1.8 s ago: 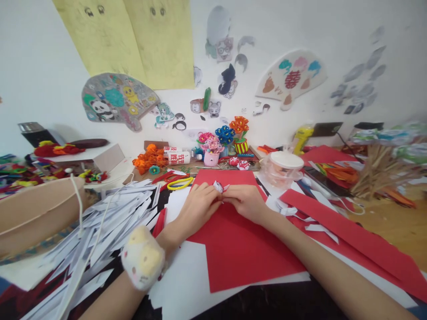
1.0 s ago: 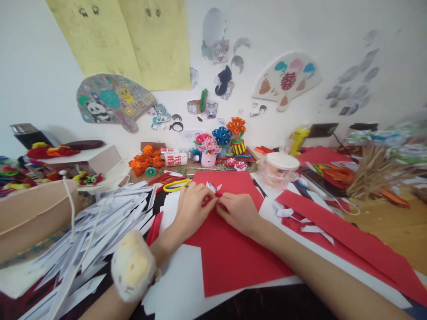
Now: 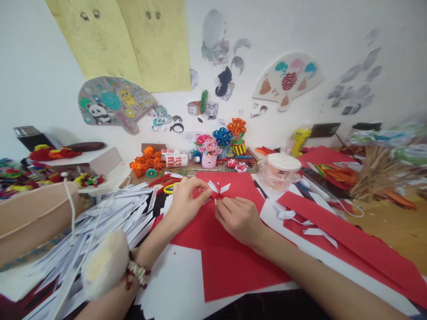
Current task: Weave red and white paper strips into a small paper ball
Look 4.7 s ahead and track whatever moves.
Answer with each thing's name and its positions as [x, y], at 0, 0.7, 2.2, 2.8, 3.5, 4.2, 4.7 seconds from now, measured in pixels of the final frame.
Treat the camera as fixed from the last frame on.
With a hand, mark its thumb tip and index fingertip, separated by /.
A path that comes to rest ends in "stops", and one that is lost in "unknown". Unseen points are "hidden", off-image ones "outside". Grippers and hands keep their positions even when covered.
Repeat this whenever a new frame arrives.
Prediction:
red and white woven paper ball: [216, 193] [212, 188] [207, 201] [208, 202] [213, 206] [213, 204] [213, 196]
left hand: [210, 190]/[210, 195] [211, 189]/[204, 196] [206, 196]/[209, 200] [210, 209]/[212, 194] [215, 213]/[219, 204] [211, 210]/[216, 193] [214, 202]/[211, 203]
right hand: [218, 204]/[221, 214] [219, 207]/[217, 207] [219, 209]/[213, 212] [219, 203]/[216, 199] [220, 208]/[220, 210] [221, 216]/[227, 216] [223, 206]/[223, 213]

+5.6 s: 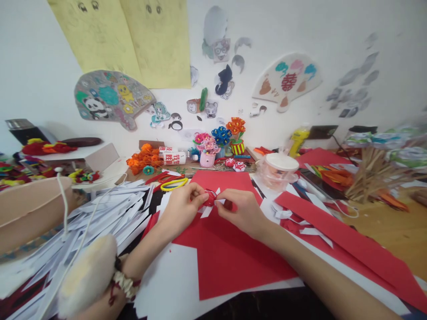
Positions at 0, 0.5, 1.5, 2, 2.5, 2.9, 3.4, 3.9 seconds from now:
red and white woven paper ball: [209, 197] [209, 197] [210, 189] [210, 189] [210, 189] [213, 189] [211, 186] [215, 186]
left hand: [210, 194]/[206, 202] [209, 194]/[202, 201] [214, 197]/[205, 186] [211, 201]/[205, 187] [212, 197]/[206, 189] [212, 197]/[207, 189] [209, 194]/[205, 183] [211, 196]/[211, 182]
right hand: [219, 203]/[217, 210] [220, 203]/[217, 209] [222, 196]/[221, 203] [220, 196]/[216, 200] [220, 196]/[217, 198] [223, 197]/[221, 205] [223, 193]/[218, 191] [224, 192]/[221, 180]

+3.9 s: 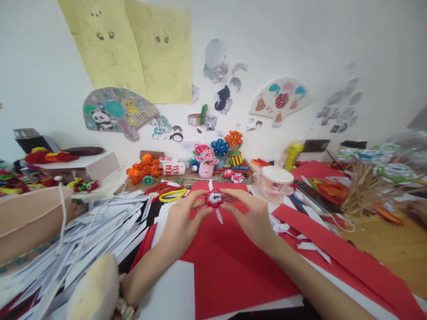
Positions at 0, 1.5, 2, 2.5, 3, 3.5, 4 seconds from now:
red and white woven paper ball: [214, 198] [215, 200] [217, 200] [215, 206] [214, 216] stops
left hand: [210, 208]/[210, 194] [211, 209]/[209, 209] [201, 196]/[204, 187] [212, 214]/[210, 204] [209, 220]/[208, 217] [214, 225]/[210, 216] [216, 226]/[208, 220]
right hand: [223, 204]/[220, 192] [222, 205]/[220, 198] [224, 201]/[217, 197] [222, 203]/[216, 196] [219, 223]/[212, 212] [218, 224]/[210, 212] [220, 222]/[214, 209]

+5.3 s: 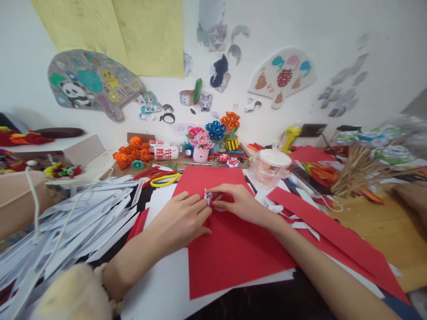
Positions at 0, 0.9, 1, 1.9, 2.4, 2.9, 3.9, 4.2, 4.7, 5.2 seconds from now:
red and white woven paper ball: [208, 199] [208, 194] [208, 195] [209, 193] [209, 191] [208, 192] [210, 195] [203, 195] [205, 186] [203, 189]
left hand: [213, 227]/[206, 217] [206, 210]/[207, 211] [206, 211]/[208, 211] [207, 213]/[211, 211] [206, 205]/[209, 207] [206, 206]/[209, 208] [205, 204]/[206, 208] [207, 202]/[208, 206] [180, 180]/[182, 190] [183, 181]/[185, 191]
right hand: [213, 203]/[207, 192] [214, 207]/[218, 216] [214, 208]/[219, 217] [217, 208]/[218, 215] [225, 203]/[216, 210] [223, 203]/[214, 209] [209, 212]/[218, 209] [213, 205]/[222, 211] [220, 192]/[220, 199] [219, 193]/[220, 202]

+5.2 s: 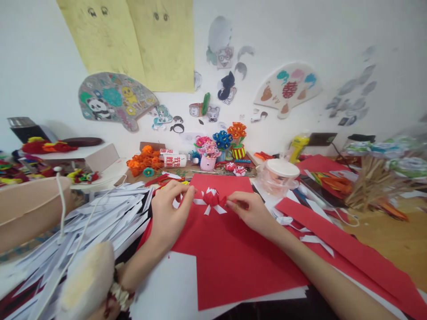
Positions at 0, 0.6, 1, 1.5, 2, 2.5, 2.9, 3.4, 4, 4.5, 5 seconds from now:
red and white woven paper ball: [211, 197] [217, 206] [211, 200] [212, 203] [212, 208] [212, 207] [212, 208] [213, 210] [211, 208] [212, 211] [215, 213]
left hand: [193, 189]/[194, 198] [192, 187]/[194, 198] [201, 192]/[202, 201] [218, 209]/[213, 212] [211, 203]/[210, 212] [212, 204]/[211, 213] [210, 203]/[209, 211] [208, 201]/[207, 209] [216, 214]/[212, 198] [213, 220]/[218, 210] [218, 224]/[223, 216]
right hand: [227, 201]/[228, 210] [229, 201]/[233, 213] [228, 207]/[228, 214] [223, 215]/[227, 223] [224, 216]/[227, 226] [222, 221]/[225, 223] [225, 222]/[227, 231] [226, 225]/[227, 233] [221, 229]/[225, 237] [221, 217]/[216, 212] [219, 222]/[220, 218]

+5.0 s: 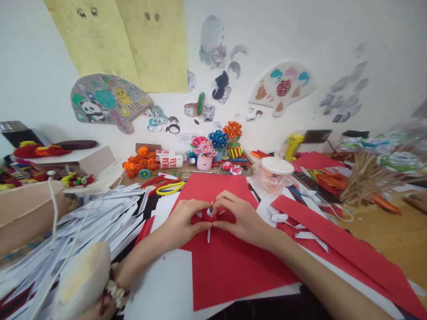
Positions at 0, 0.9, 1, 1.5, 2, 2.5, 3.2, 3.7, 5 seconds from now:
left hand: [214, 224]/[218, 216] [213, 225]/[218, 216] [213, 225]/[218, 216] [215, 227]/[216, 219] [212, 221]/[210, 211] [208, 212]/[209, 215] [205, 232]/[191, 238] [215, 234]/[208, 241] [208, 218]/[201, 224]
right hand: [214, 222]/[216, 218] [219, 222]/[219, 223] [221, 221]/[219, 225] [217, 219]/[217, 220] [212, 226]/[229, 226] [217, 226]/[217, 226] [212, 216]/[213, 212] [208, 211]/[213, 214] [223, 207]/[223, 210]

